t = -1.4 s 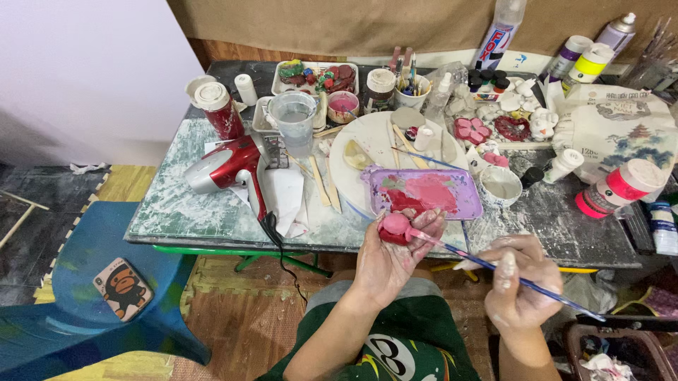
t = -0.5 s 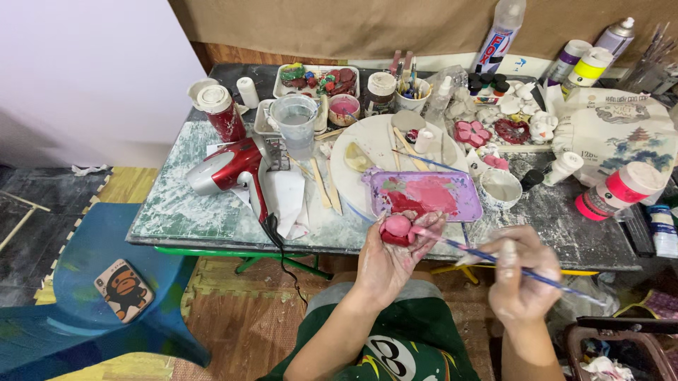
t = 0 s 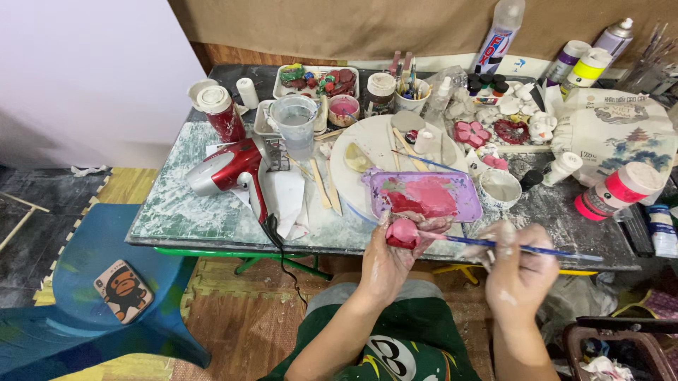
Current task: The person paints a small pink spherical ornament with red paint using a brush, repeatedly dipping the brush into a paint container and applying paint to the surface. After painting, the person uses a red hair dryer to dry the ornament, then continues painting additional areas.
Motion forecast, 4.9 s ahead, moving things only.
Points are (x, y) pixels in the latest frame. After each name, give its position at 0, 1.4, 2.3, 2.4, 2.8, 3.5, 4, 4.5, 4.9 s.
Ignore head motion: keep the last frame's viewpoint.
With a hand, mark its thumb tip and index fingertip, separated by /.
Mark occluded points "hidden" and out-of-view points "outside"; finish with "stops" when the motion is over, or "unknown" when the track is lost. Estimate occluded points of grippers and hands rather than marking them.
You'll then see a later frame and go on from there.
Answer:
blue-handled paintbrush: (506, 246) (495, 236) (472, 256) (484, 253) (484, 254) (482, 255) (470, 259) (475, 263) (492, 259)
left hand: (384, 214)/(418, 220) (380, 214)/(408, 212) (373, 219)/(401, 211) (373, 217)/(401, 214) (372, 215)/(405, 210) (372, 216)/(402, 210) (371, 215)/(402, 208) (372, 215)/(401, 211) (372, 217)/(407, 213)
right hand: (507, 233)/(506, 248) (492, 218)/(494, 237) (465, 242)/(474, 252) (478, 234)/(483, 249) (479, 236)/(484, 247) (479, 237)/(484, 248) (458, 243)/(454, 261) (467, 245)/(463, 263) (489, 244)/(498, 253)

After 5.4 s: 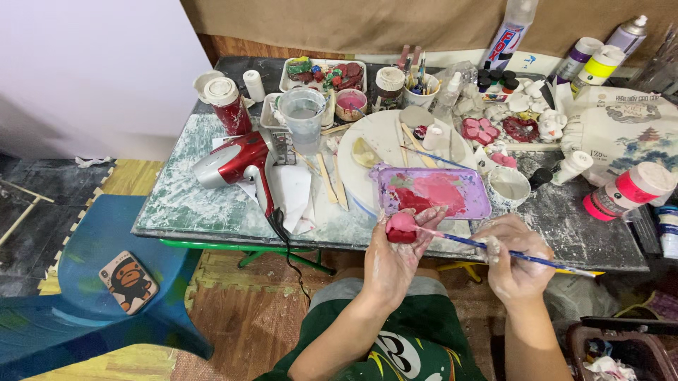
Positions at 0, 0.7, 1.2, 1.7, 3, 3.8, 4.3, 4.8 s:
blue-handled paintbrush: (503, 251) (514, 260) (497, 264) (495, 269) (505, 275) (524, 221) (457, 179) (459, 166)
left hand: (383, 217)/(425, 213) (381, 214)/(417, 207) (377, 211)/(407, 210) (388, 214)/(427, 208) (394, 216)/(428, 221) (401, 215)/(443, 209) (398, 216)/(437, 210) (388, 214)/(421, 202)
right hand: (491, 237)/(500, 242) (515, 240)/(519, 254) (490, 245)/(490, 267) (498, 254)/(495, 258) (519, 254)/(501, 263) (523, 208)/(522, 223) (461, 158)/(464, 173) (466, 147)/(459, 160)

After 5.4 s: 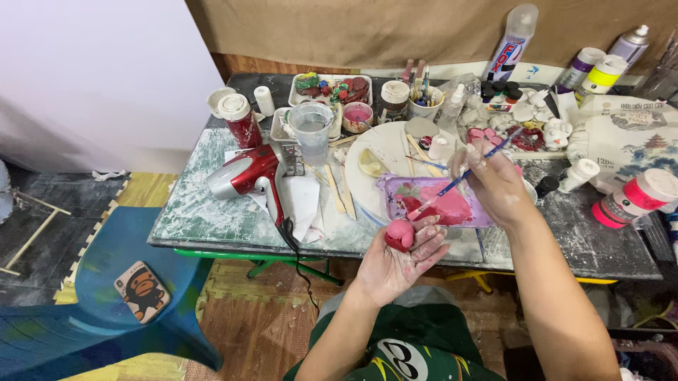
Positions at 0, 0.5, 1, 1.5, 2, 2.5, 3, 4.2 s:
small pink and red ornament: (399, 235) (399, 233) (398, 220) (392, 203) (376, 189) (375, 193) stops
blue-handled paintbrush: (464, 176) (465, 173) (517, 209) (534, 215) (495, 190) (449, 172) (444, 178) (446, 206)
left hand: (393, 223)/(432, 217) (394, 222)/(430, 213) (378, 209)/(407, 196) (376, 189)/(403, 180) (361, 177)/(385, 170) stops
right hand: (473, 151)/(458, 165) (476, 151)/(466, 155) (529, 198)/(525, 205) (546, 204)/(536, 215) (500, 179)/(498, 186) (446, 162)/(451, 171) (443, 167)/(449, 175) (444, 190)/(443, 199)

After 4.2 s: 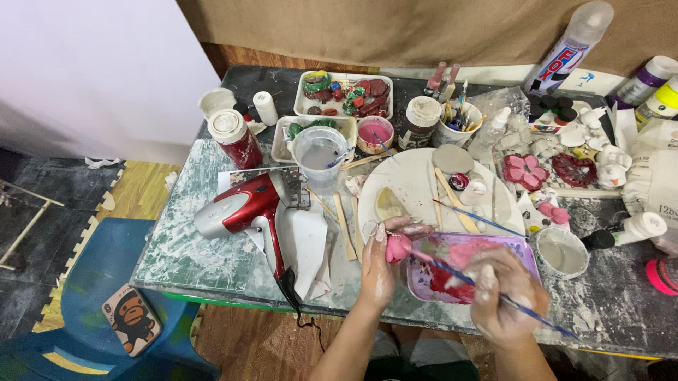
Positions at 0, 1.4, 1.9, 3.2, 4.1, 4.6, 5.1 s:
small pink and red ornament: (397, 248) (398, 244) (397, 245) (395, 249) (338, 268) (252, 287) (218, 297)
blue-handled paintbrush: (487, 291) (481, 296) (479, 281) (494, 264) (458, 215) (439, 215) (439, 215)
left hand: (378, 229)/(407, 219) (378, 229)/(407, 217) (376, 230)/(401, 217) (381, 237)/(403, 221) (319, 255)/(345, 242) (230, 284)/(245, 257) (197, 300)/(209, 269)
right hand: (487, 271)/(483, 278) (455, 283)/(468, 281) (474, 267)/(483, 275) (501, 246)/(495, 264) (455, 226)/(455, 209) (311, 267)/(318, 223) (267, 225)/(279, 212)

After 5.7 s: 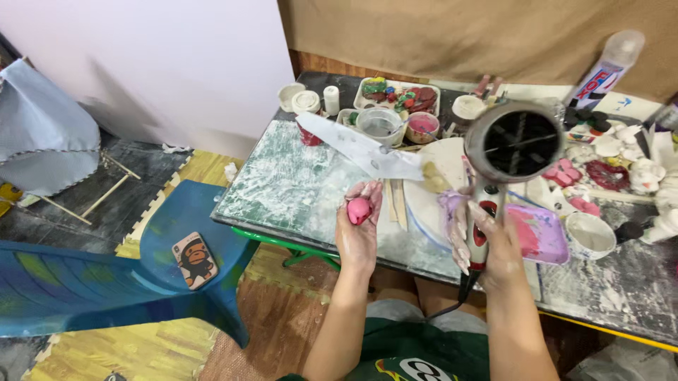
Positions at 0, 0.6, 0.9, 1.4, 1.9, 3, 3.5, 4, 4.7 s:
small pink and red ornament: (358, 211) (374, 215) (372, 218) (372, 221) (379, 224) (374, 229) (384, 231) (377, 232) (374, 231)
red and silver hair dryer: (509, 153) (486, 192) (452, 196) (454, 202) (473, 198) (451, 211) (519, 199) (475, 225) (489, 212)
left hand: (342, 200)/(362, 184) (358, 205)/(377, 190) (356, 206)/(376, 191) (355, 204)/(378, 189) (360, 211)/(381, 195) (358, 216)/(380, 195) (368, 216)/(392, 195) (360, 219)/(381, 195) (359, 223)/(372, 192)
right hand: (475, 213)/(466, 203) (483, 243)/(519, 221) (465, 250)/(500, 216) (468, 245)/(502, 221) (479, 243)/(510, 231) (473, 252)/(505, 217) (502, 253)/(524, 228) (489, 268)/(517, 250) (487, 261)/(515, 248)

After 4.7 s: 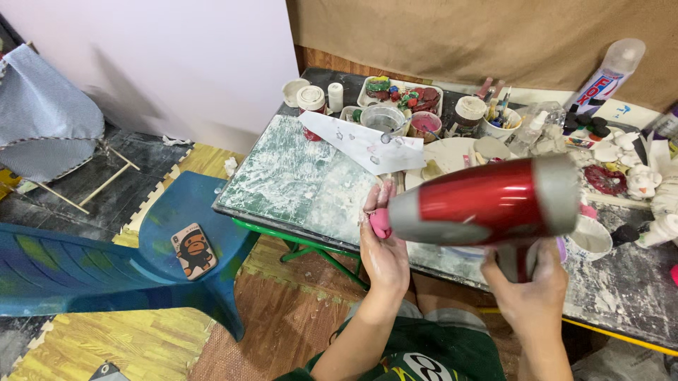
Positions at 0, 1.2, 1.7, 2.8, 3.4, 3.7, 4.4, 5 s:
small pink and red ornament: (380, 222) (435, 204) (465, 182) (448, 201) stops
red and silver hair dryer: (493, 206) (624, 214) (610, 216) (510, 179) (504, 174) (490, 185) (582, 201) (471, 102)
left hand: (363, 216)/(376, 185) (397, 189)/(415, 176) (423, 170)/(441, 166) (395, 195)/(407, 186) (409, 190)/(422, 182) (414, 187)/(428, 180) (419, 191)/(433, 185) (423, 197)/(437, 189)
right hand: (488, 256)/(516, 243) (571, 261)/(580, 250) (563, 262)/(591, 252) (504, 234)/(536, 208) (504, 231)/(545, 201) (500, 238)/(533, 207) (544, 254)/(570, 243) (457, 157)/(460, 140)

